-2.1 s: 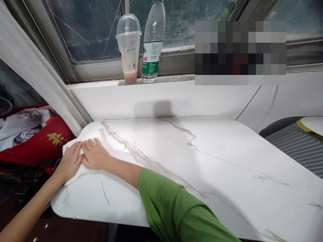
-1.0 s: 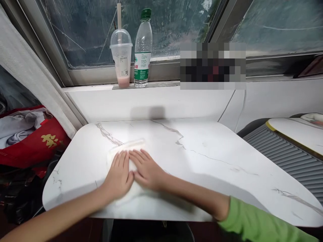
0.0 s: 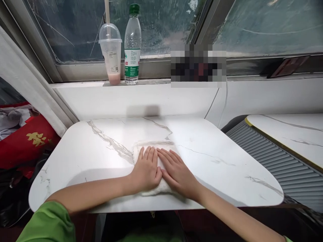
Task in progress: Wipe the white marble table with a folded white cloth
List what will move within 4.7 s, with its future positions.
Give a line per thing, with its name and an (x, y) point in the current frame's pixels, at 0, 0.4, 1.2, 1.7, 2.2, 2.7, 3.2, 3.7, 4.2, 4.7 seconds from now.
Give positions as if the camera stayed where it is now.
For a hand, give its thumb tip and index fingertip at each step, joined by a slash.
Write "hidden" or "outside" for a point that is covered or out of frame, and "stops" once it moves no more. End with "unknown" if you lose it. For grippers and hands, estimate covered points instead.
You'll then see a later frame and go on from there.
folded white cloth: (156, 166) (153, 128) (183, 160) (174, 139) (234, 171) (191, 125) (194, 148) (170, 138) (165, 146) (150, 160)
left hand: (160, 166)/(157, 150) (152, 126)/(152, 119) (192, 163)/(187, 147) (180, 140)/(176, 130) (248, 174)/(233, 154) (193, 122)/(192, 116) (196, 147)/(195, 138) (172, 137)/(172, 129) (167, 144)/(168, 135) (151, 156)/(152, 145)
right hand: (161, 166)/(153, 151) (155, 124)/(152, 119) (190, 159)/(183, 143) (181, 138)/(174, 129) (240, 168)/(227, 151) (197, 121)/(192, 116) (199, 146)/(195, 138) (173, 135)/(170, 127) (169, 142)/(166, 132) (153, 154)/(148, 142)

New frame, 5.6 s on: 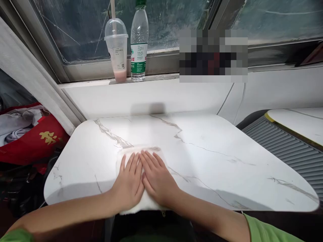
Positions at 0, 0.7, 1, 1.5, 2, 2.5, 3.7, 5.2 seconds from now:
folded white cloth: (141, 177) (118, 135) (109, 165) (97, 141) (114, 132) (128, 177) (155, 168) (169, 136)
left hand: (143, 176)/(145, 159) (116, 134)/(119, 127) (105, 166)/(110, 152) (95, 139)/(100, 132) (111, 131)/(114, 124) (130, 176)/(133, 158) (157, 167)/(158, 152) (170, 132)/(170, 125)
right hand: (143, 173)/(138, 155) (118, 132)/(117, 125) (106, 164)/(106, 148) (97, 138)/(97, 130) (115, 129)/(112, 122) (131, 173)/(124, 155) (158, 162)/(149, 148) (170, 128)/(165, 124)

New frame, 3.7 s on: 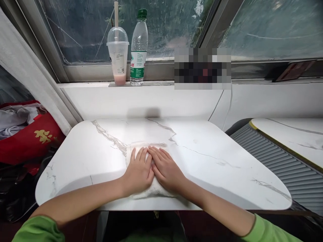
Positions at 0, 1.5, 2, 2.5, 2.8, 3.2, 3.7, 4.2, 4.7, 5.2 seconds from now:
folded white cloth: (150, 169) (164, 138) (162, 135) (205, 186) (191, 152) (175, 128) (177, 135) (227, 175) (218, 148) (204, 130)
left hand: (152, 168)/(154, 153) (165, 135)/(166, 129) (164, 133)/(163, 127) (212, 190)/(202, 167) (195, 151)/(191, 140) (178, 126)/(177, 122) (179, 133)/(178, 126) (238, 180)/(225, 160) (224, 147)/(218, 137) (205, 128)/(204, 122)
right hand: (153, 163)/(145, 150) (166, 132)/(161, 127) (166, 133)/(160, 126) (210, 185)/(199, 165) (195, 147)/(186, 138) (178, 125)/(172, 120) (180, 130)/(175, 125) (233, 169)/(218, 155) (222, 142)/(209, 134) (207, 126)/(199, 120)

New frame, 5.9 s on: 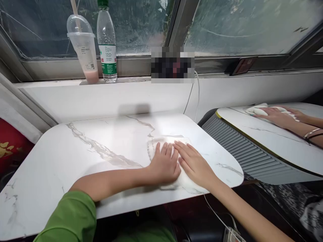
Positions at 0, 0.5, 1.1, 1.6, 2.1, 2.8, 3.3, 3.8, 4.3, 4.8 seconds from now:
folded white cloth: (176, 163) (162, 143) (152, 129) (146, 172) (130, 132) (129, 152) (94, 169) (93, 130) (115, 164) (137, 142)
left hand: (178, 163)/(176, 148) (164, 141)/(163, 131) (153, 127)/(153, 120) (149, 170)/(150, 154) (129, 130)/(132, 124) (127, 149)/(131, 141) (91, 163)/(97, 155) (92, 125)/(96, 123) (114, 155)/(117, 147) (136, 137)/(139, 131)
right hand: (179, 157)/(171, 145) (164, 137)/(158, 131) (156, 125)/(152, 120) (150, 167)/(144, 150) (132, 128)/(128, 124) (131, 147)/(128, 138) (95, 165)/(94, 152) (96, 126)/(95, 122) (117, 158)/(115, 147) (141, 136)/(135, 130)

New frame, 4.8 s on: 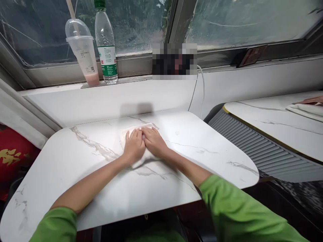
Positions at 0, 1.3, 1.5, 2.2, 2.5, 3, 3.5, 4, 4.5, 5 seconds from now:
folded white cloth: (142, 143) (202, 151) (192, 134) (182, 139) (177, 180) (147, 132) (143, 132) (100, 195) (75, 152) (98, 144)
left hand: (141, 138)/(143, 131) (207, 149)/(204, 137) (193, 129)/(193, 123) (185, 137)/(185, 129) (182, 177)/(184, 161) (148, 130)/(148, 122) (144, 131)/(145, 125) (96, 193)/(107, 172) (73, 145)/(78, 139) (97, 141)/(98, 133)
right hand: (146, 137)/(139, 131) (207, 146)/(195, 132) (195, 128)/(186, 120) (187, 136)/(182, 127) (182, 177)/(175, 155) (150, 128)/(145, 121) (146, 131)/(141, 124) (97, 197)/(96, 177) (74, 149)/(70, 142) (100, 142)/(94, 134)

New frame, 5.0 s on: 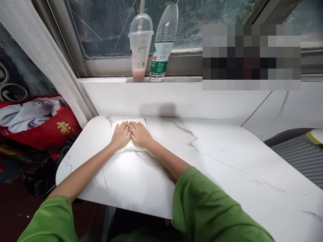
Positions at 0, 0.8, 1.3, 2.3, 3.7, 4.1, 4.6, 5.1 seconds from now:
folded white cloth: (129, 134) (161, 131) (181, 143) (228, 134) (196, 133) (193, 171) (167, 147) (165, 133)
left hand: (129, 131)/(131, 125) (161, 127)/(163, 122) (185, 142)/(182, 131) (236, 132)/(236, 126) (199, 131)/(201, 125) (197, 172)/(201, 157) (168, 143)/(170, 135) (165, 130)/(167, 125)
right hand: (132, 133)/(127, 124) (163, 125)/(156, 121) (186, 139)/(176, 132) (237, 130)/(226, 123) (201, 129)/(194, 124) (199, 168)/(192, 151) (172, 142)/(166, 135) (168, 129)/(164, 124)

